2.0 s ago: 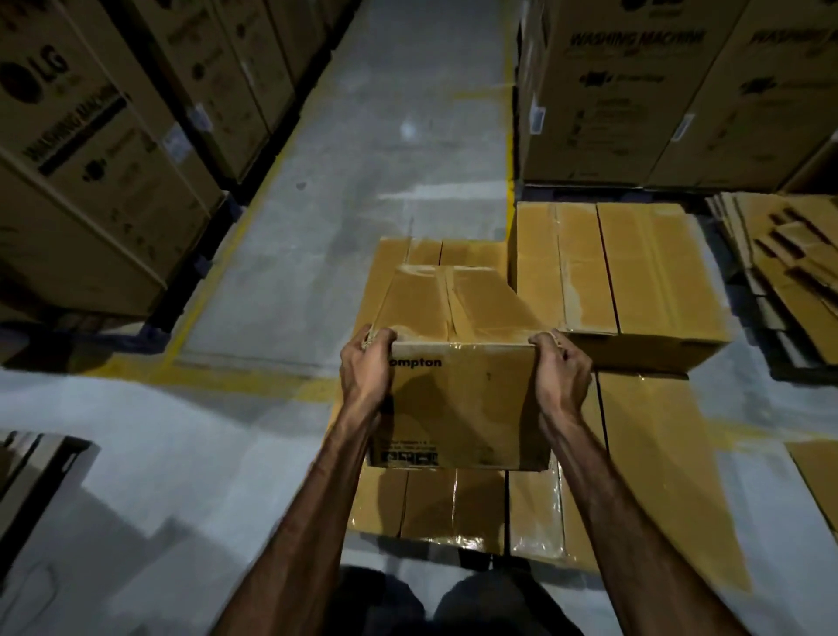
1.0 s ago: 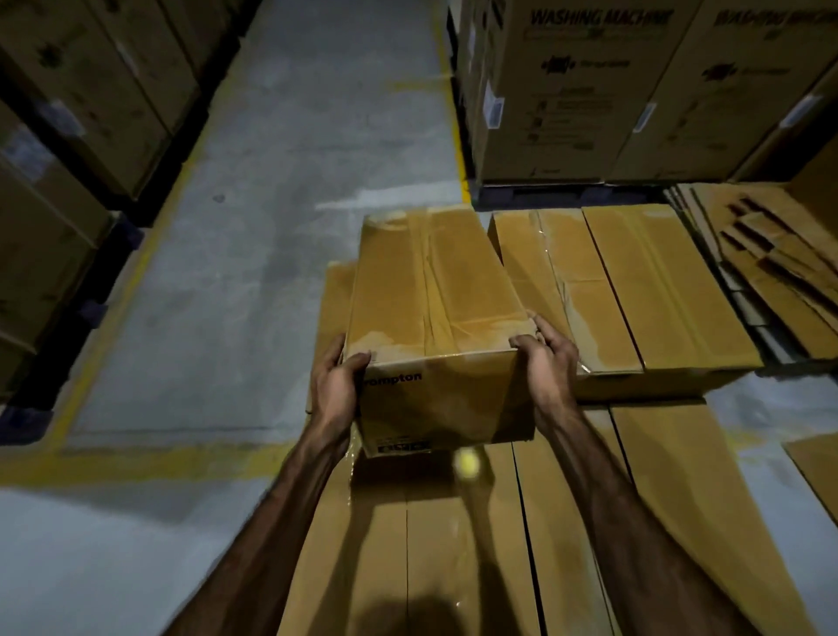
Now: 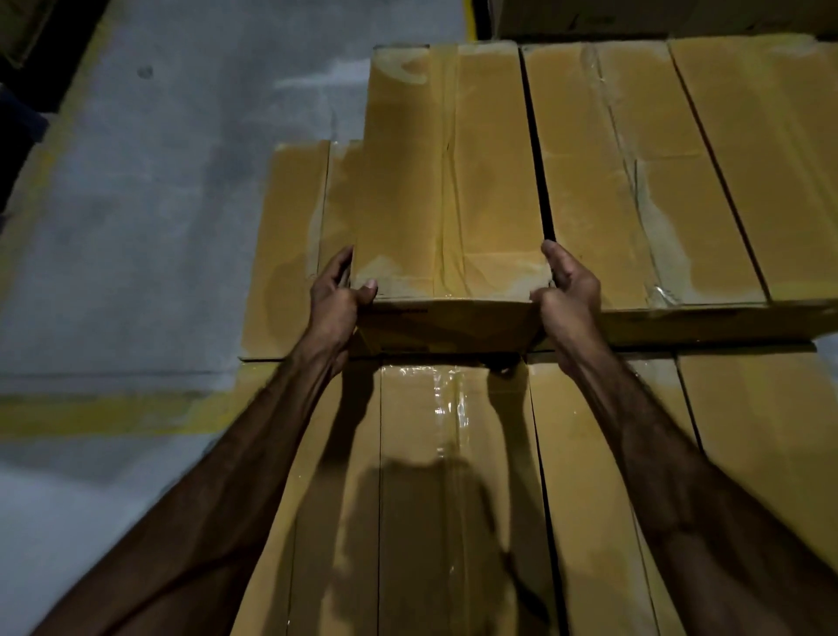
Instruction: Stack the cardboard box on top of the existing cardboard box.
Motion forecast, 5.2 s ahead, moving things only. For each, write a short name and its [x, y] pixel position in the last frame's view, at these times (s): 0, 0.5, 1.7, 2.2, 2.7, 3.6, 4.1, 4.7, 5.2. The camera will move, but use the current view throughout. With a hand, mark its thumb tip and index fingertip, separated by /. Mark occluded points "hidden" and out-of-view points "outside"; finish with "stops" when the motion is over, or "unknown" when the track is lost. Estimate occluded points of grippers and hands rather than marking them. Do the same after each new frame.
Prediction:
left hand: [369, 293]/[349, 246] [392, 298]/[370, 254] [393, 295]/[366, 271] [393, 300]/[367, 275] [391, 305]/[366, 278] [393, 306]/[371, 277] [391, 341]/[354, 310] outside/[666, 553] unknown
right hand: [539, 301]/[553, 244] [534, 274]/[541, 243] [569, 326]/[560, 302] [569, 316]/[558, 294] [566, 322]/[574, 289] [569, 338]/[567, 287] [614, 366]/[625, 306] outside unknown

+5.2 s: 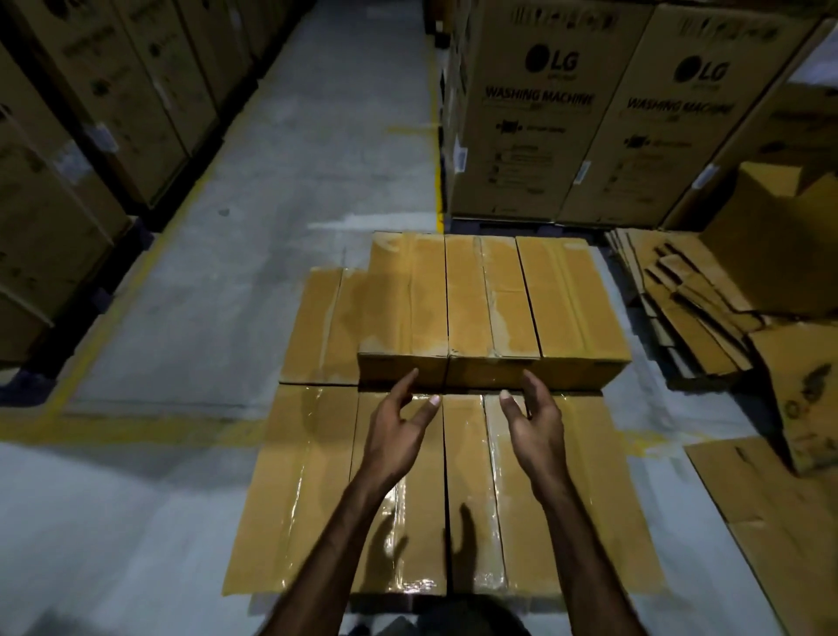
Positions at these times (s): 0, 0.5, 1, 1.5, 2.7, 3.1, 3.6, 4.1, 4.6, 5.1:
left hand: [435, 396]/[413, 364] [313, 423]/[292, 395] [249, 557]/[213, 546] outside outside outside outside outside outside unknown
right hand: [504, 393]/[528, 369] [400, 399]/[422, 361] [310, 480]/[310, 432] outside outside outside outside outside outside unknown

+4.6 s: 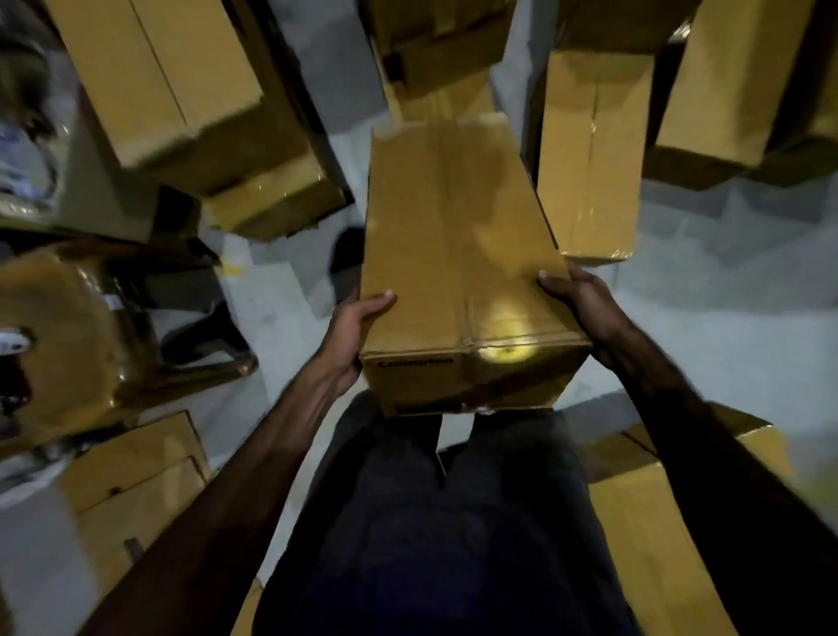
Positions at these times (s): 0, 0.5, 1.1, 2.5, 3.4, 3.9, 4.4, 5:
brown Crompton cardboard box with dark tape: [461, 249] [644, 138] outside outside outside outside outside outside
left hand: [398, 293]/[395, 283] [512, 169]/[505, 166] outside outside outside outside outside outside
right hand: [537, 274]/[534, 264] [784, 236]/[773, 203] outside outside outside outside outside outside

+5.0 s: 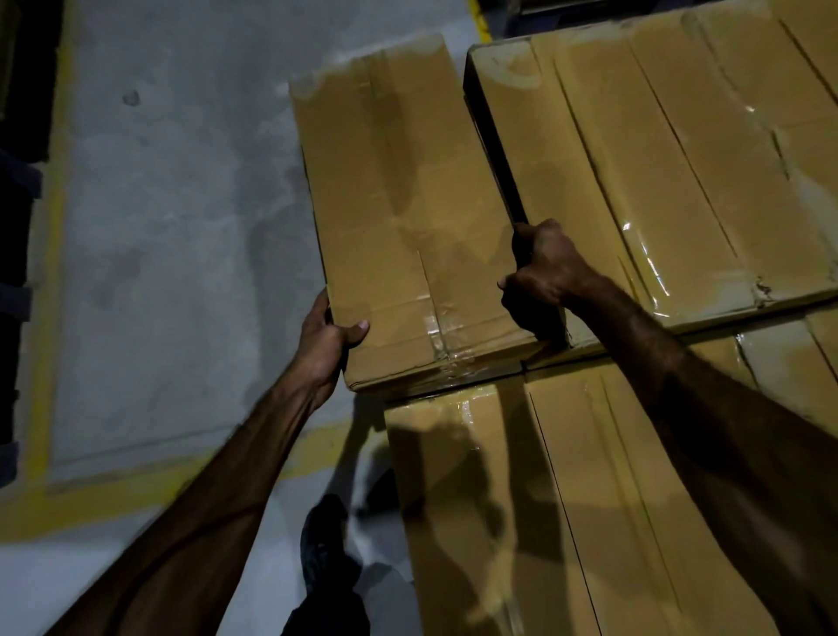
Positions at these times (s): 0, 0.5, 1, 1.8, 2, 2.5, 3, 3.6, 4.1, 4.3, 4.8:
brown Crompton cardboard box with dark tape: [411, 214] [413, 211] [417, 221] [429, 224] stops
left hand: [366, 331]/[351, 289] [368, 334]/[352, 291] [375, 338]/[356, 294] [383, 332]/[361, 286] [385, 332]/[366, 285] [389, 330]/[362, 283] [372, 389]/[359, 365] outside unknown
right hand: [488, 287]/[511, 258] [496, 285]/[519, 251] [502, 299]/[526, 276] [519, 294]/[553, 264] [525, 300]/[551, 267] [528, 309]/[547, 288] [561, 383]/[572, 349] outside unknown

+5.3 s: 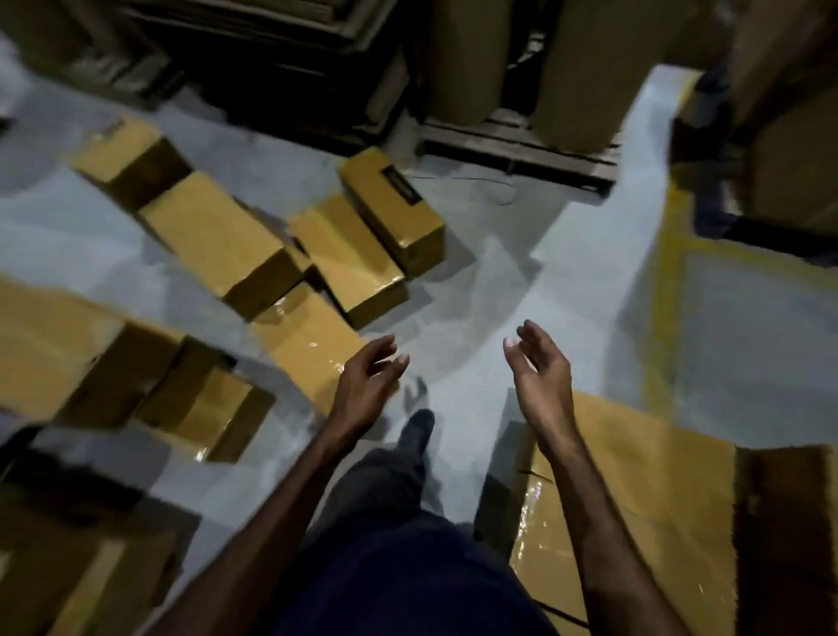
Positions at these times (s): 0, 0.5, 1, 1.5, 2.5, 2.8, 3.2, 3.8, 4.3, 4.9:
brown Crompton cardboard box with clear tape: [309, 344] [309, 344] [309, 344] [309, 344] [322, 349] [320, 353] [296, 360] [293, 338] [399, 406] outside
left hand: [407, 356]/[396, 335] [271, 420]/[262, 397] [140, 464]/[140, 443] [183, 395]/[180, 391] [290, 387]/[307, 396] [301, 389]/[320, 387] [254, 397]/[284, 395] [253, 356]/[275, 365] [363, 344]/[387, 325] [502, 559]/[534, 517]
right hand: [507, 340]/[526, 321] [374, 374]/[396, 344] [258, 415]/[289, 383] [267, 341]/[287, 321] [363, 331]/[368, 344] [359, 332]/[353, 348] [331, 336]/[333, 354] [350, 339]/[355, 341] [472, 470]/[505, 444] outside

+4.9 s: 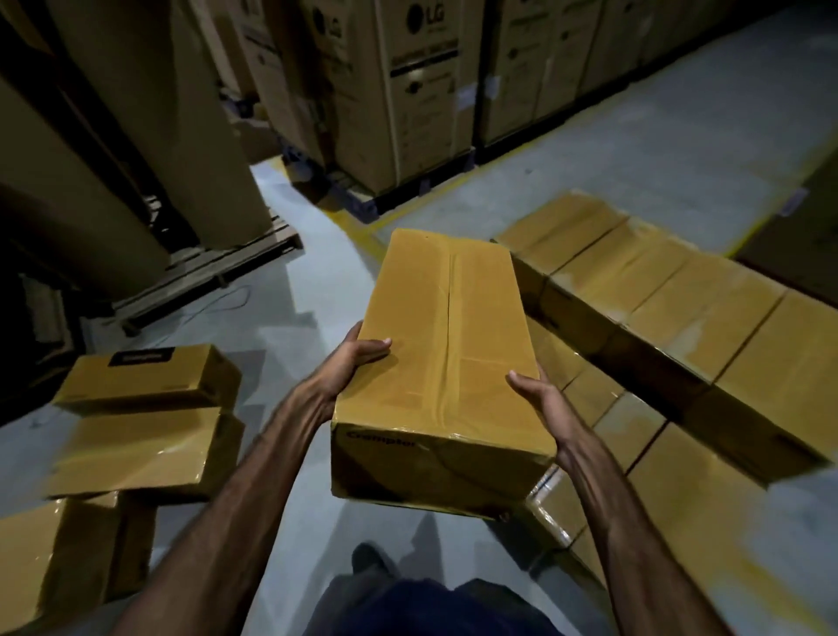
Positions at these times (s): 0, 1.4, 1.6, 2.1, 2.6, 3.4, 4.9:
brown Crompton cardboard box with clear tape: [448, 354] [409, 312] [415, 301] [433, 310] [435, 315] [456, 309] [456, 313]
left hand: [390, 344]/[387, 324] [351, 295]/[370, 272] [354, 290]/[377, 265] [391, 273]/[389, 273] [416, 278]/[410, 279] [429, 283]/[430, 277] [431, 285]/[431, 279]
right hand: [509, 373]/[513, 354] [445, 318]/[449, 358] [457, 298]/[460, 330] [456, 307]/[478, 337] [451, 312]/[466, 328] [474, 309]/[489, 325] [473, 316]/[489, 328]

